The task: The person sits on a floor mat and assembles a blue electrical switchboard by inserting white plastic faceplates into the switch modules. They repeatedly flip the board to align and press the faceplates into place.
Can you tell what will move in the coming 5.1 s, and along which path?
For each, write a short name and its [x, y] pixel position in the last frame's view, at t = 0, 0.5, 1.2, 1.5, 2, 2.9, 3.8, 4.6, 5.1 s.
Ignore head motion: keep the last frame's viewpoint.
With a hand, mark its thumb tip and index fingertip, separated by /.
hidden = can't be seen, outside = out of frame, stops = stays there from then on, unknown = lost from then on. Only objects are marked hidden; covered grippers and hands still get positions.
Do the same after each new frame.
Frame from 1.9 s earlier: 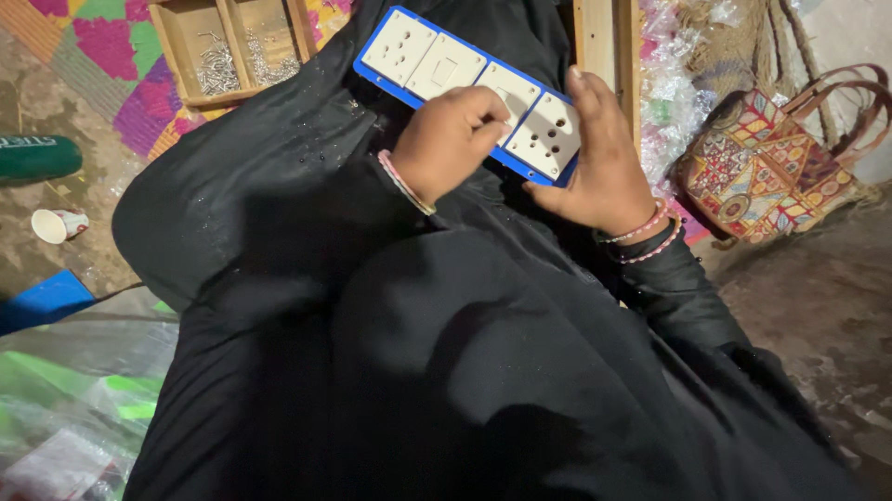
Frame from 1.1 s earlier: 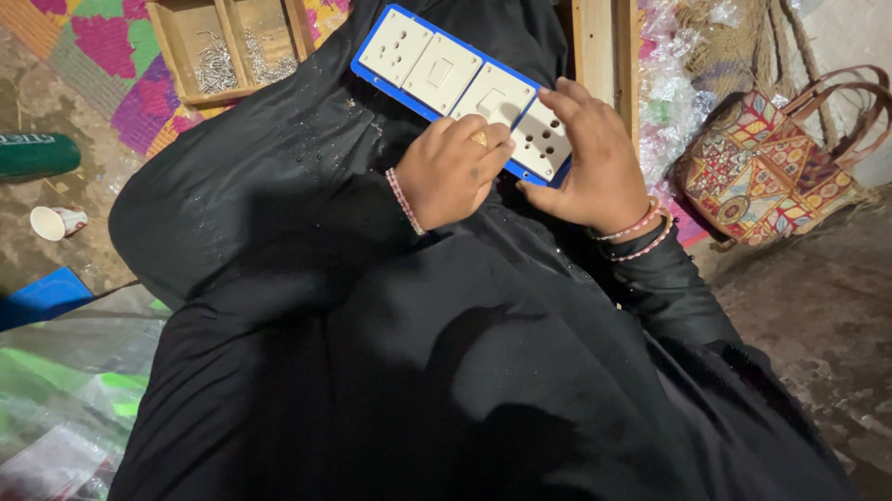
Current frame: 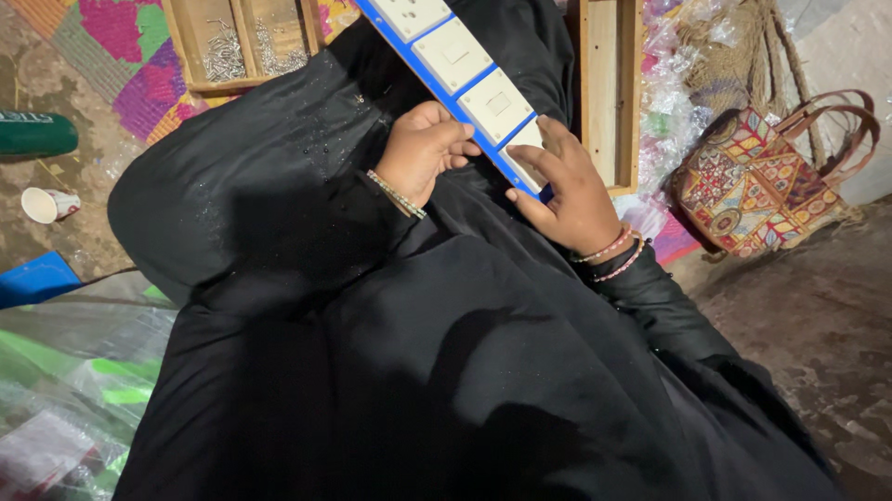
blue switchboard with white switches and sockets: [467, 81] [469, 79] [451, 57] [395, 51] [349, 39] [360, 40] [356, 36] outside outside
left hand: [466, 126]/[465, 128] [474, 112]/[476, 118] [286, 62]/[290, 62] [294, 47]/[296, 43] [299, 41]/[297, 37] [399, 78]/[394, 77] [398, 77]/[393, 81] [404, 66]/[402, 66] [409, 62]/[405, 64]
right hand: [511, 199]/[513, 151] [523, 182]/[526, 146] [528, 150]/[516, 116] [472, 131]/[459, 104] [420, 98]/[412, 75] [421, 94]/[411, 75] [419, 94]/[411, 75] [429, 83]/[422, 60] [433, 85]/[426, 63]

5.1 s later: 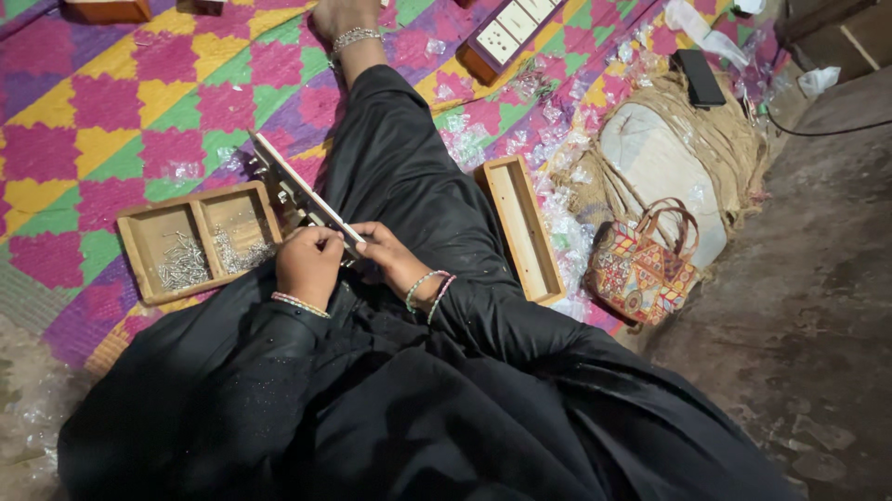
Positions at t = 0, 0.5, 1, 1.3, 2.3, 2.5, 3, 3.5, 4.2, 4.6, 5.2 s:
blue switchboard with white switches and sockets: [301, 195] [296, 210] [299, 227] [298, 227] [299, 226] [299, 224] [294, 225] [310, 214] [304, 216] stops
left hand: [338, 233]/[335, 236] [333, 259]/[337, 252] [339, 260]/[341, 259] [333, 257]/[339, 253] [276, 245]/[267, 253] [272, 246]/[262, 256] [318, 252]/[318, 255] [340, 249]/[339, 252] [338, 251]/[338, 255] [336, 252]/[336, 255] [332, 257]/[327, 258]
right hand: [360, 245]/[349, 233] [358, 256]/[348, 244] [361, 254]/[349, 245] [359, 253]/[347, 245] [361, 243]/[347, 233] [363, 238]/[345, 230] [364, 231]/[340, 229] [375, 228]/[341, 240] stops

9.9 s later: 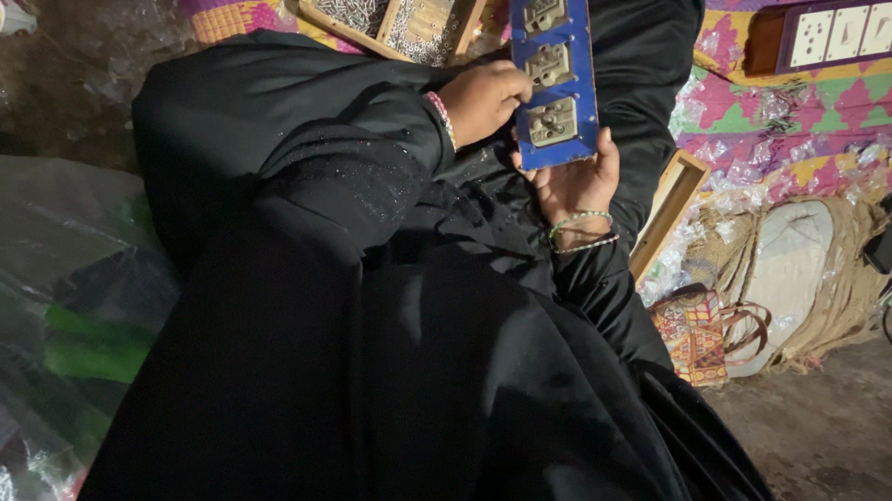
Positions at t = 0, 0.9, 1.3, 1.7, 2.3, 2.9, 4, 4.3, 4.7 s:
blue switchboard with white switches and sockets: [549, 42] [545, 44] [547, 42] [557, 41] [560, 28] [561, 25] [577, 18] [584, 21] [585, 19]
left hand: [518, 103]/[523, 95] [517, 100]/[521, 87] [517, 108]/[519, 92] [497, 42]/[493, 38] outside outside [580, 108]/[582, 101] stops
right hand: [611, 128]/[553, 107] [609, 127]/[549, 106] [607, 126]/[560, 98] [563, 146]/[578, 103] [562, 135]/[587, 101] [562, 132]/[594, 116] [552, 128]/[587, 109] stops

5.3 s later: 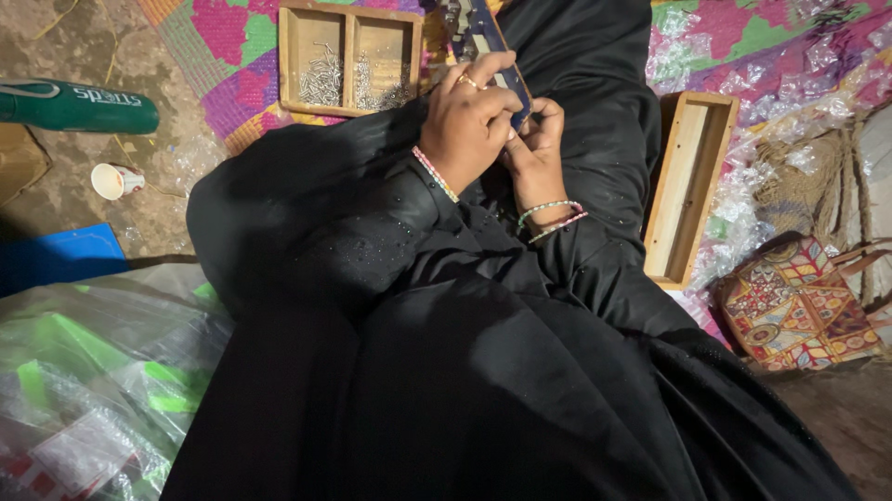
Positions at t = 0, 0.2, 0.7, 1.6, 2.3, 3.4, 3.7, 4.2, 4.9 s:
blue switchboard with white switches and sockets: [481, 35] [481, 35] [480, 38] [483, 43] [483, 50] [481, 55] [487, 56] stops
left hand: [508, 108]/[509, 105] [499, 112]/[511, 101] [502, 118]/[513, 106] [374, 76]/[377, 75] [387, 77]/[386, 71] [457, 107]/[456, 106] [457, 131]/[458, 127] [462, 150]/[460, 146] [453, 116]/[454, 115]
right hand: [504, 130]/[530, 103] [505, 129]/[531, 102] [506, 127]/[531, 100] [507, 129]/[536, 89] [510, 133]/[543, 92] [512, 129]/[547, 91] stops

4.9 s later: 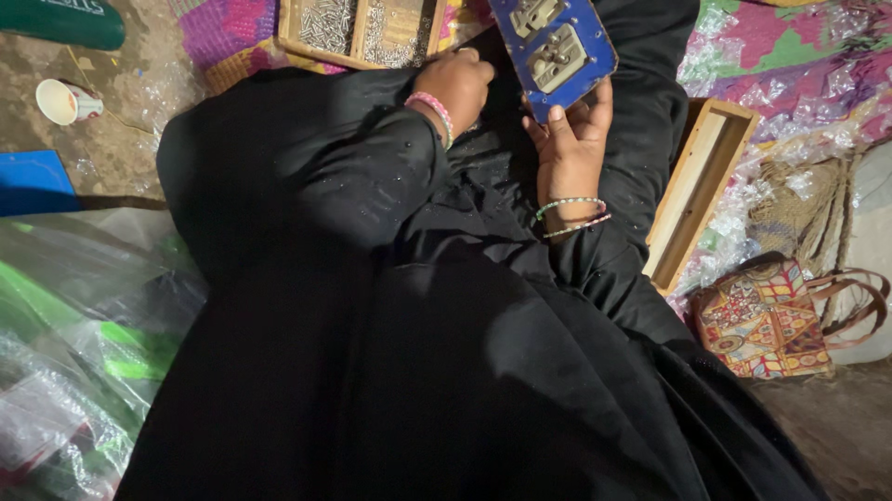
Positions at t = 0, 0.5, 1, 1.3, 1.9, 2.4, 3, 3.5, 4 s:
blue switchboard with white switches and sockets: [545, 25] [538, 18] [502, 6] outside outside outside outside [552, 24] [565, 35]
left hand: [482, 83]/[483, 82] [454, 53]/[467, 48] [433, 6]/outside [524, 24]/[527, 18] [541, 66]/[536, 62] [544, 69]/[536, 65] [548, 68]/[542, 58] [448, 30]/[443, 31] [465, 106]/[465, 106]
right hand: [554, 106]/[600, 69] [546, 109]/[592, 70] [526, 110]/[537, 82] [519, 109]/[535, 94] [518, 108]/[552, 75] [520, 109]/[555, 89] [531, 104]/[551, 86] [552, 92]/[554, 98] [558, 93]/[555, 92]

